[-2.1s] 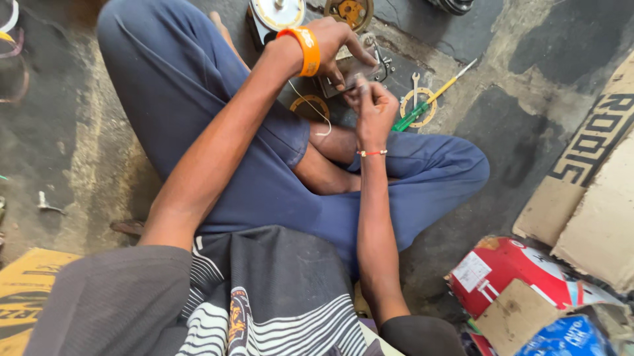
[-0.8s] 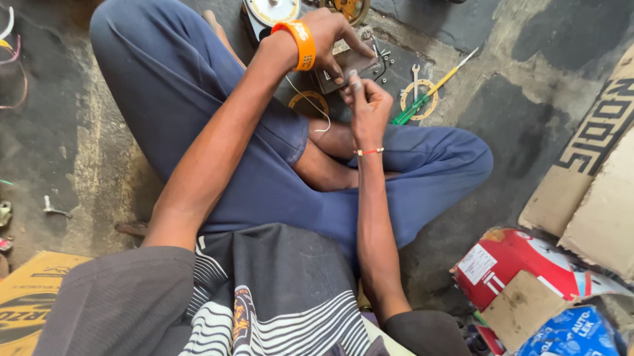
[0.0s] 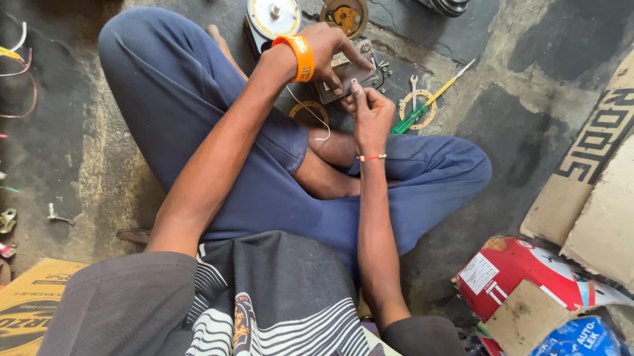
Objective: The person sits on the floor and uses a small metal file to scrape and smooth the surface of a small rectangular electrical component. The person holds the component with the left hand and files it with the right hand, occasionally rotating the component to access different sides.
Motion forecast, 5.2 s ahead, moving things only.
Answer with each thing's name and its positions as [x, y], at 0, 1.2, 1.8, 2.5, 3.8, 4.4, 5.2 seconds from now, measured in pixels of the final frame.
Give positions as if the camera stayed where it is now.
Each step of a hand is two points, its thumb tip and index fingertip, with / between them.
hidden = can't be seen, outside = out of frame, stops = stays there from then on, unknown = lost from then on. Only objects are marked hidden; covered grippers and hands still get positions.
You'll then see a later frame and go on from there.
small flat metal file strip: [355, 86] [380, 83] [363, 89] stops
left hand: [335, 93]/[370, 63] [334, 93]/[369, 67] [332, 96]/[367, 66] [337, 91]/[366, 66] [338, 96]/[373, 73] [349, 94]/[378, 75] [351, 103]/[377, 75]
right hand: [354, 83]/[347, 97] [375, 82]/[365, 93] [364, 86]/[364, 84] [364, 86]/[362, 88] [367, 89]/[368, 91] [368, 89]/[363, 92] [364, 89]/[362, 98]

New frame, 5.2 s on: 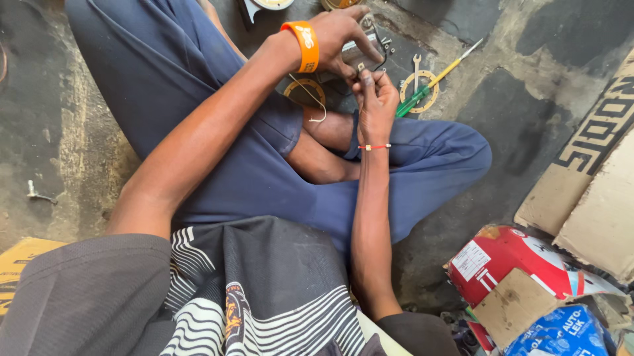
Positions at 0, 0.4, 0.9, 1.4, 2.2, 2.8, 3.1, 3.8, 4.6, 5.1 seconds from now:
left hand: [349, 85]/[379, 55] [348, 76]/[379, 57] [346, 78]/[377, 56] [346, 76]/[376, 55] [344, 75]/[376, 54] [345, 74]/[376, 54] [348, 75]/[375, 55] [342, 75]/[375, 56] stops

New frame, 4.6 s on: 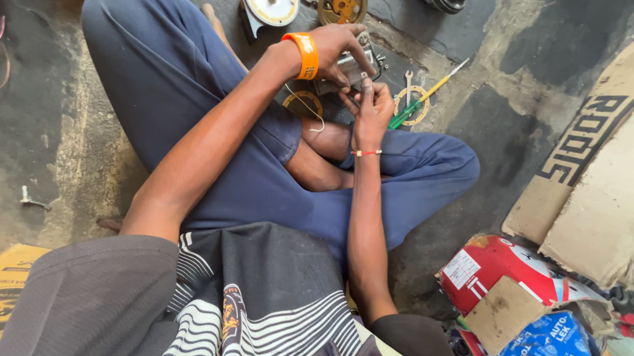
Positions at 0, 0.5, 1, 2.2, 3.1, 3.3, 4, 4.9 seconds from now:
small flat metal file strip: [365, 78] [362, 78] [361, 80] [362, 81] [357, 79] stops

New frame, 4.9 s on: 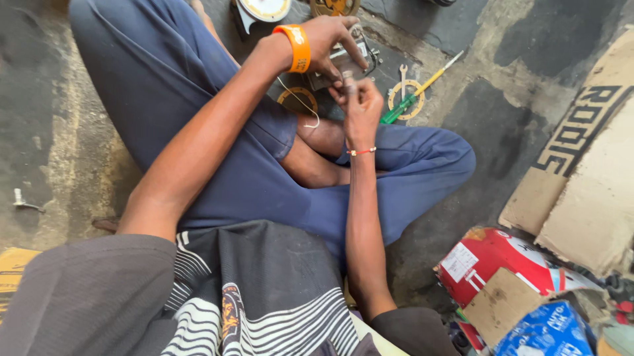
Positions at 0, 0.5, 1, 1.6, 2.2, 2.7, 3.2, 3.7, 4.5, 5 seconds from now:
small flat metal file strip: [348, 78] [346, 76] [365, 82] [361, 80] [356, 80] [352, 74] [357, 72] [361, 75] [366, 71] [368, 72]
gray rectangular electrical component: [341, 60] [341, 57] [337, 61] [339, 59] [338, 61] [345, 57] [352, 57] stops
left hand: [333, 84]/[363, 64] [334, 84]/[362, 63] [333, 86]/[365, 58] [335, 84]/[365, 58] [338, 83]/[365, 58] [346, 80]/[364, 56] stops
right hand: [354, 78]/[352, 90] [353, 76]/[351, 88] [362, 80]/[365, 78] [356, 82]/[366, 75] [353, 77]/[357, 77] [354, 73]/[349, 83] [359, 73]/[352, 83] [363, 73]/[354, 81] [365, 73]/[359, 88] [368, 71]/[360, 83]

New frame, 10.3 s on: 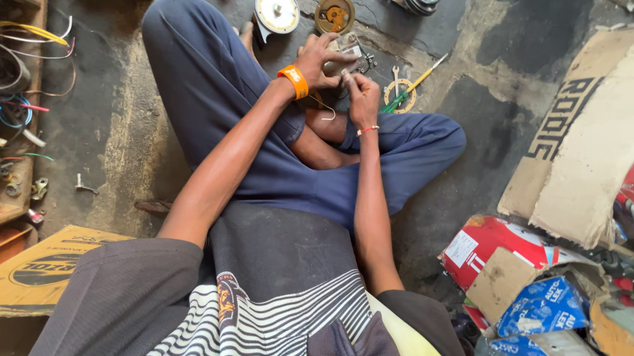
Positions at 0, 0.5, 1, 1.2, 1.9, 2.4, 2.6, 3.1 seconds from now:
small flat metal file strip: [346, 74] [353, 69] [345, 78] [362, 76] [360, 80] [348, 73] [346, 75] [351, 74]
right hand: [352, 73]/[348, 86] [352, 74]/[348, 86] [352, 72]/[347, 85] [362, 75]/[361, 76] [362, 75]/[361, 73] [351, 74]/[345, 83] stops

